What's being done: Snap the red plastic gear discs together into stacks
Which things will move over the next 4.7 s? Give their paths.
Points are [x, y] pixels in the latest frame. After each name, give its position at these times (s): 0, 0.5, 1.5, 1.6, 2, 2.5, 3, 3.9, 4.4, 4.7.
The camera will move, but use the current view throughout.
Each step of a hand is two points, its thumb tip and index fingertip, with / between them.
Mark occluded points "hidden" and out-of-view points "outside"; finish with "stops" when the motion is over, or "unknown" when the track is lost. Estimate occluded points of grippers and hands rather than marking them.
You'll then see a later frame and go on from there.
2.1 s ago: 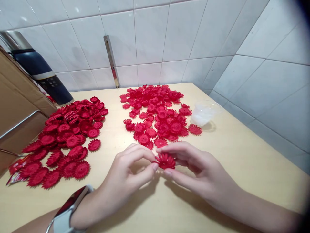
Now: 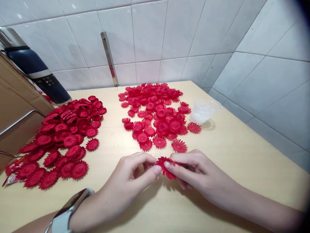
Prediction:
red gear disc: [166, 167] [165, 169] [166, 166] [166, 166] [167, 166] [164, 163] [179, 139] [173, 137] hidden hidden
thin red gear disc: hidden hidden hidden hidden hidden [162, 172] [159, 160] [146, 144] hidden hidden
left hand: [160, 169]/[162, 175] [156, 160]/[153, 175] [169, 174]/[173, 184] [168, 173]/[171, 182] [164, 175]/[165, 183] [164, 175]/[164, 183] [154, 165]/[151, 171] [146, 146]/[143, 164] [142, 139]/[134, 123] [137, 135]/[135, 128]
right hand: [162, 164]/[181, 186] [163, 166]/[180, 193] [162, 162]/[181, 192] [161, 162]/[182, 189] [164, 166]/[167, 167] [166, 170]/[173, 181] [180, 136]/[183, 143] [179, 137]/[177, 128] [177, 137]/[176, 113] [178, 129]/[175, 115]

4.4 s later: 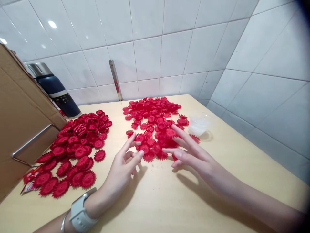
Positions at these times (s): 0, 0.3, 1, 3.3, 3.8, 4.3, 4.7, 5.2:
stack of red gear discs: hidden hidden hidden hidden hidden [100, 156] [150, 160] [169, 186]
left hand: [144, 150]/[138, 135] [140, 146]/[138, 140] [126, 151]/[129, 150] [104, 150]/[107, 146] [108, 152]/[109, 150] [105, 157]/[103, 158] [151, 160]/[154, 144] [174, 205]/[177, 178]
right hand: [175, 149]/[174, 126] [176, 141]/[174, 128] [143, 159]/[134, 150] unknown

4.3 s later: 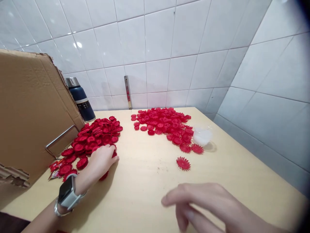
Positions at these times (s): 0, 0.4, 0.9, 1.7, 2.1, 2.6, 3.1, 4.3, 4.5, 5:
stack of red gear discs: [114, 154] [158, 158] [173, 179] [167, 177] [166, 176] [167, 177] [167, 176] [170, 181] [168, 178] [166, 178]
left hand: [117, 155]/[116, 157] [159, 157]/[161, 147] [177, 193]/[180, 175] [172, 181]/[172, 171] [172, 179]/[174, 175] [171, 180]/[173, 176] [171, 180]/[172, 175] [177, 189]/[177, 176] [174, 183]/[174, 172] [173, 183]/[173, 172]
right hand: [183, 205]/[171, 202] [171, 169]/[167, 157] [174, 181]/[167, 167] [171, 183]/[169, 162] [170, 180]/[169, 165] [172, 180]/[168, 172] [172, 179]/[168, 174] [173, 182]/[166, 179] [170, 185]/[165, 168] [168, 184]/[165, 167]

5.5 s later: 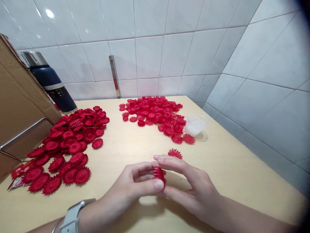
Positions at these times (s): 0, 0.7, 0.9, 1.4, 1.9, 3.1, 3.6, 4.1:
stack of red gear discs: [159, 177] [158, 184] [158, 184] [157, 180] [155, 181] [161, 189] [147, 161] [145, 160]
left hand: [168, 185]/[172, 168] [169, 191]/[167, 191] [169, 191]/[167, 189] [165, 188]/[168, 182] [167, 195]/[161, 187] [175, 207]/[174, 186] [148, 155]/[150, 155] [143, 152]/[152, 160]
right hand: [164, 182]/[159, 165] [163, 192]/[156, 170] [163, 194]/[154, 172] [164, 193]/[155, 169] [164, 197]/[155, 171] [160, 203]/[149, 184] [205, 101]/[196, 113] [201, 103]/[189, 116]

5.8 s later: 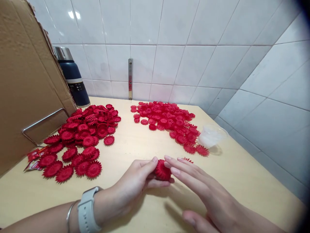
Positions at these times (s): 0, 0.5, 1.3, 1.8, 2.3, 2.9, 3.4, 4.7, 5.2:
stack of red gear discs: [163, 170] [165, 173] [165, 174] [164, 169] [162, 167] [164, 164] [164, 167] hidden hidden
left hand: [163, 159]/[176, 169] [163, 160]/[180, 172] [164, 161]/[179, 171] [161, 157]/[174, 168] [160, 154]/[173, 164] [160, 153]/[170, 163] [162, 156]/[172, 168] [185, 194]/[187, 196] [172, 162]/[170, 169]
right hand: [181, 211]/[171, 171] [186, 212]/[176, 177] [188, 218]/[177, 172] [187, 208]/[172, 164] [186, 209]/[172, 166] [188, 208]/[174, 172] [182, 185]/[174, 165] [187, 186]/[195, 210] [196, 152]/[207, 174]

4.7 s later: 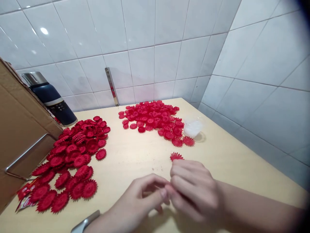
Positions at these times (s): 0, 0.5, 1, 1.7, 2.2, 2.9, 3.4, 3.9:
stack of red gear discs: hidden hidden [193, 175] [168, 182] hidden hidden [183, 152] [160, 157]
left hand: [171, 193]/[175, 193] [158, 165]/[159, 171] [165, 170]/[163, 177] [160, 177]/[166, 177] [162, 190]/[165, 189] [153, 156]/[157, 157] [167, 161]/[171, 169] [165, 161]/[163, 165]
right hand: [170, 186]/[181, 205] [177, 149]/[189, 167] [175, 169]/[198, 181] [156, 205]/[154, 185] [154, 173]/[157, 185] [164, 140]/[171, 150] [172, 150]/[177, 152] [166, 163]/[162, 156]

